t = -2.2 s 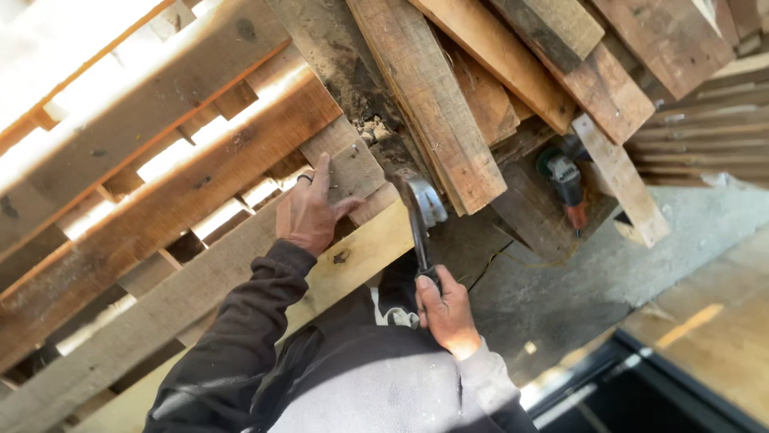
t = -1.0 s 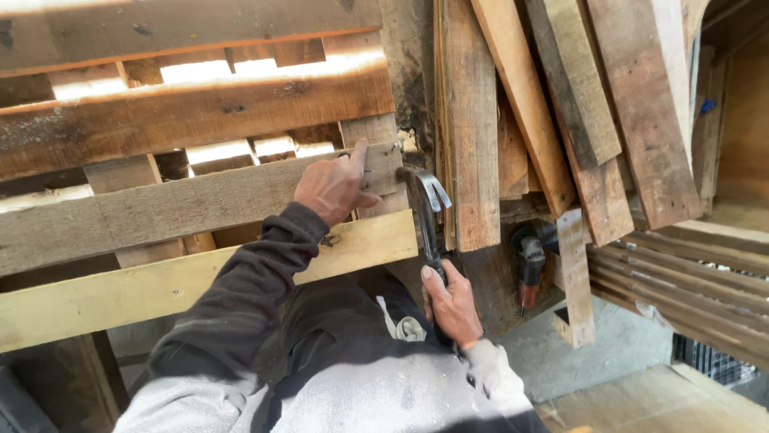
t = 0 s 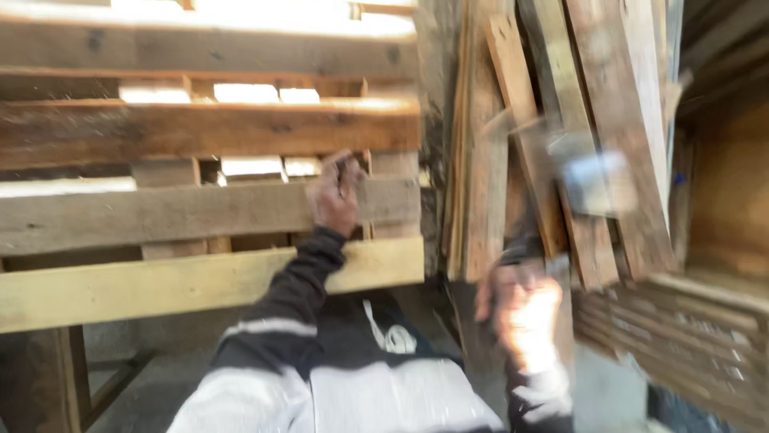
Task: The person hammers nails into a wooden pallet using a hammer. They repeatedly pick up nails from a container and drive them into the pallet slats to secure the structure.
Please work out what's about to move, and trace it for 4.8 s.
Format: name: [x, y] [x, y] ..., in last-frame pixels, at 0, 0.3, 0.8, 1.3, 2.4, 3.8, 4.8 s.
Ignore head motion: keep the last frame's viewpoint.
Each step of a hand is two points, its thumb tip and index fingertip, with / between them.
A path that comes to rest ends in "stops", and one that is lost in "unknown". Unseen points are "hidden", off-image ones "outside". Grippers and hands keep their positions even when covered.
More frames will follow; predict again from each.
claw hammer with black grip: [529, 216] [522, 250] [447, 240] [439, 263] [460, 278] [650, 408] [404, 200]
bunch of steel nails: hidden hidden [349, 169] [369, 222] [396, 213] hidden hidden
left hand: [352, 165]/[348, 153] [362, 167]/[357, 153] [362, 164]/[358, 157] [377, 202]/[378, 205] [418, 213]/[420, 204] [368, 164]/[365, 146] [339, 52]/[333, 44]
right hand: [503, 275]/[490, 280] [465, 259]/[458, 271] [439, 267]/[436, 280] [437, 295]/[432, 310] [448, 314]/[443, 321] [597, 371]/[558, 341] [412, 242]/[431, 223]

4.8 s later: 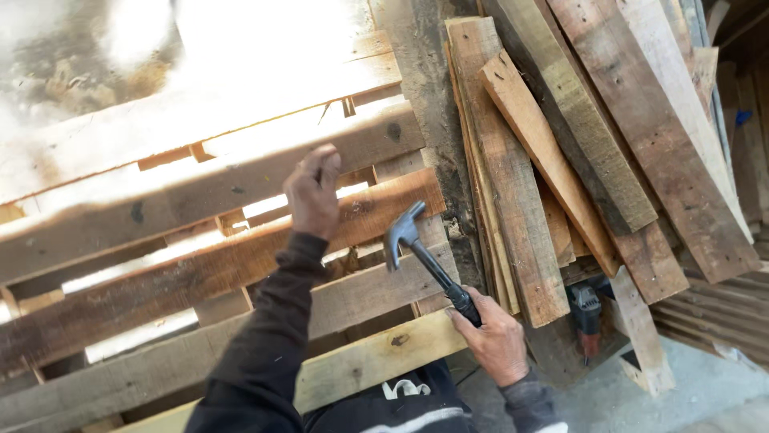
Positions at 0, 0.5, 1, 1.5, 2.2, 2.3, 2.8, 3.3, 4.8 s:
claw hammer with black grip: [433, 267] [420, 269] [420, 269] [420, 269] [424, 272] [425, 273] [453, 222] [448, 228] [468, 167]
bunch of steel nails: hidden hidden [355, 160] [358, 160] [364, 205] [365, 205] [361, 121] [370, 118] hidden
left hand: [336, 156]/[328, 146] [345, 176]/[316, 129] [371, 180]/[337, 122] [373, 174]/[344, 142] [358, 183]/[368, 181] [361, 184]/[368, 185] [361, 99]/[378, 107] [385, 119]/[383, 110] [398, 110]/[400, 103]
right hand: [451, 314]/[466, 288] [414, 137]/[425, 131] [406, 128]/[407, 124] [409, 133]/[409, 132] [451, 315]/[462, 284] [452, 309]/[462, 285] [457, 264]/[459, 254] [456, 247]/[444, 262] [458, 202]/[460, 212]

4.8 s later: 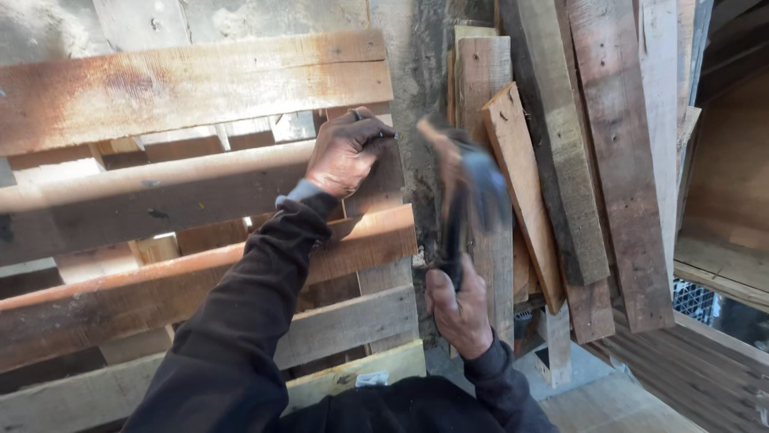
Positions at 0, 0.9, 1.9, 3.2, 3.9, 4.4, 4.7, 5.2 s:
claw hammer with black grip: [454, 229] [439, 218] [461, 201] [437, 253] outside outside [527, 229] [486, 222]
left hand: [387, 139]/[391, 131] [326, 86]/[329, 73] [326, 91]/[329, 97] [395, 174]/[402, 165] [321, 108]/[316, 102] [313, 103]/[317, 99] [314, 102]/[312, 100] [310, 103]/[313, 95]
right hand: [437, 271]/[437, 272] [445, 245]/[448, 253] [456, 245]/[448, 253] [437, 293]/[434, 296] [638, 432]/[571, 337] [586, 366]/[559, 343] [511, 288]/[499, 300] [467, 282]/[460, 279]

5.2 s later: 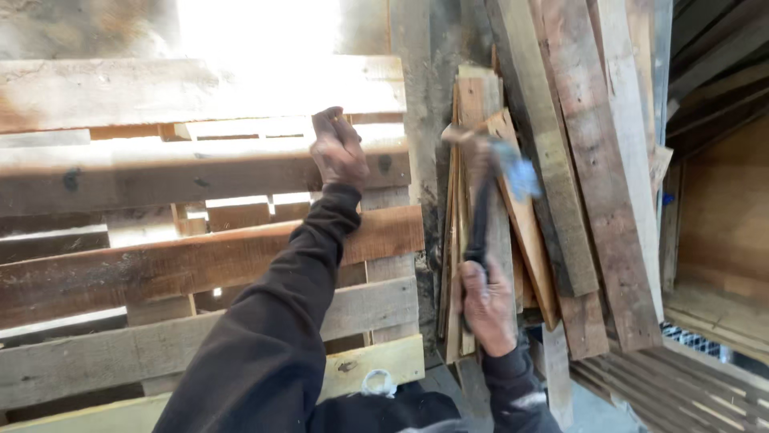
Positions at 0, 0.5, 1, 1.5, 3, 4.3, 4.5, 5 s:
claw hammer with black grip: [481, 216] [418, 259] [399, 299] [397, 315] [421, 307] [418, 303] [425, 307] [457, 311]
bunch of steel nails: hidden [340, 185] [346, 237] [357, 250] hidden [373, 214] [371, 212] [365, 206]
left hand: [336, 115]/[339, 111] [330, 160]/[343, 143] [344, 210]/[346, 214] [365, 234]/[369, 231] [384, 224]/[380, 215] [399, 216]/[390, 200] [397, 221]/[396, 216] [401, 228]/[404, 220]
right hand: [465, 274]/[459, 276] [417, 302]/[413, 313] [396, 341]/[395, 350] [400, 353]/[391, 360] [429, 338]/[406, 359] [414, 341]/[407, 350] [417, 346]/[409, 352] [440, 354]/[433, 347]

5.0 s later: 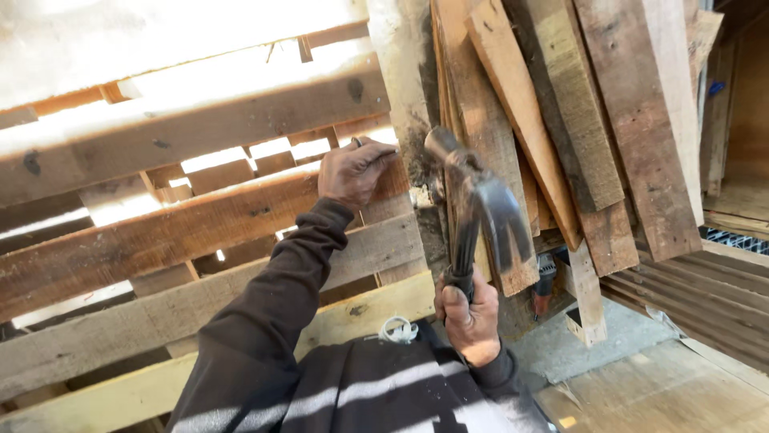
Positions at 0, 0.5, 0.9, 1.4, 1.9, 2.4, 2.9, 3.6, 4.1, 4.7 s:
claw hammer with black grip: [463, 238] [443, 214] [449, 220] [441, 215] [457, 203] [443, 199] [444, 197] [439, 247] [444, 237] [444, 240]
left hand: [392, 158]/[395, 149] [346, 132]/[351, 120] [339, 122]/[333, 99] [328, 119]/[325, 108] [329, 117]/[330, 119] [326, 116]/[330, 120] [348, 117]/[348, 129] [380, 175]/[382, 170] [378, 175]/[374, 167] [398, 183]/[400, 174]
right hand: [447, 285]/[441, 279] [442, 264]/[441, 271] [446, 278]/[444, 262] [449, 245]/[445, 249] [453, 239]/[450, 244] [443, 247]/[446, 243] [448, 247]/[445, 254] [434, 287]/[435, 294] [444, 276]/[441, 281] [455, 282]/[458, 286]

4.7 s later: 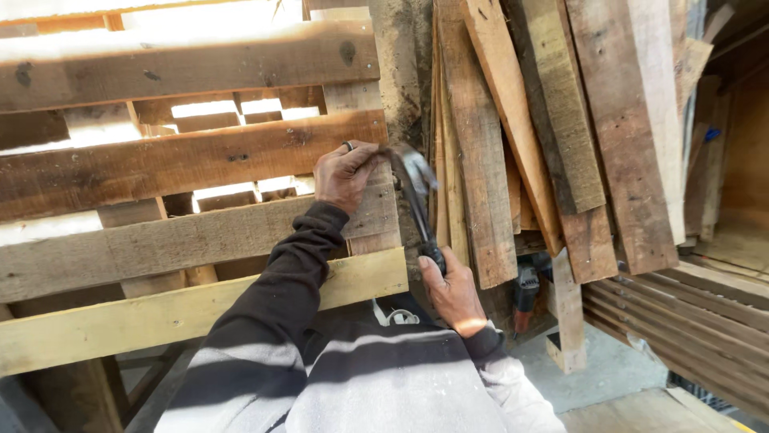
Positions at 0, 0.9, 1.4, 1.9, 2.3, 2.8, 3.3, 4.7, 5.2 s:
claw hammer with black grip: [419, 219] [496, 231] [438, 216] [410, 215] [640, 288] [417, 199] [400, 54] [420, 72] [427, 45]
bunch of steel nails: hidden hidden hidden hidden hidden [303, 107] hidden outside outside
left hand: [381, 158]/[384, 150] [310, 87]/[311, 83] [315, 87]/[313, 79] [312, 85]/[314, 90] [312, 82]/[313, 90] [313, 89]/[315, 100] outside outside outside
right hand: [425, 261]/[429, 269] [459, 263]/[452, 254] [439, 244]/[431, 248] [422, 236]/[420, 249] [507, 270]/[491, 254] [419, 237]/[417, 254] [396, 91]/[402, 115] [407, 109]/[407, 127] [412, 91]/[408, 108]

